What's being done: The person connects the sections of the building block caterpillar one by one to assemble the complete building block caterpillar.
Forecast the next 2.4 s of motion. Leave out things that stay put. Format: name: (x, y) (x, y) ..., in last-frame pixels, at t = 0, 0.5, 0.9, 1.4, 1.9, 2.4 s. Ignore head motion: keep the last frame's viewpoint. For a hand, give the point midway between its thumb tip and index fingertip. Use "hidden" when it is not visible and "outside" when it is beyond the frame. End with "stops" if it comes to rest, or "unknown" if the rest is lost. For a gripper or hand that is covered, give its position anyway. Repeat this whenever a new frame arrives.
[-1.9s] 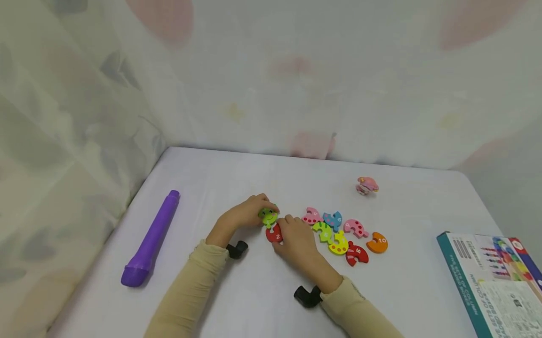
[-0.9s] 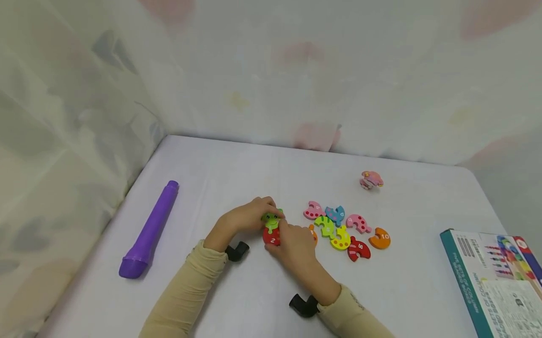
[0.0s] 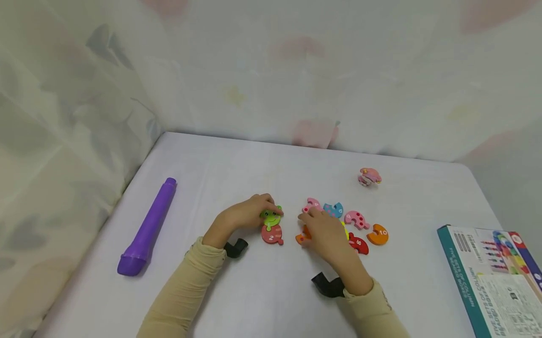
orange dotted block: (304, 236) (303, 238) (303, 235) (284, 245) stops
right hand: (293, 234) (296, 240) (295, 240) (274, 246) stops

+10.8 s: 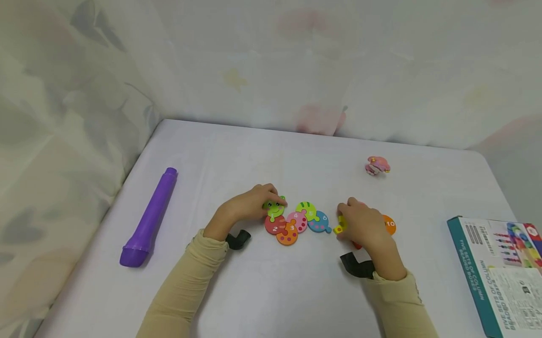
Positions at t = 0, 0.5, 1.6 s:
yellow dotted block: (341, 224) (333, 230) (330, 234)
right hand: (334, 229) (326, 233) (337, 213)

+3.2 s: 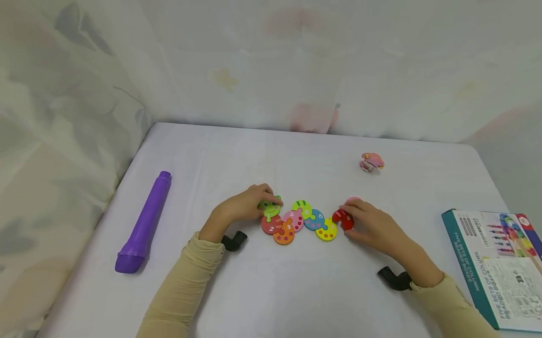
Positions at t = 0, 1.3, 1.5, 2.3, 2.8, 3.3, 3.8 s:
pink block with dark pink dots: (354, 201) (354, 201) (354, 201) (350, 196) (342, 204) stops
right hand: (338, 224) (329, 220) (329, 221) (341, 200) (334, 210) (332, 210) (359, 214)

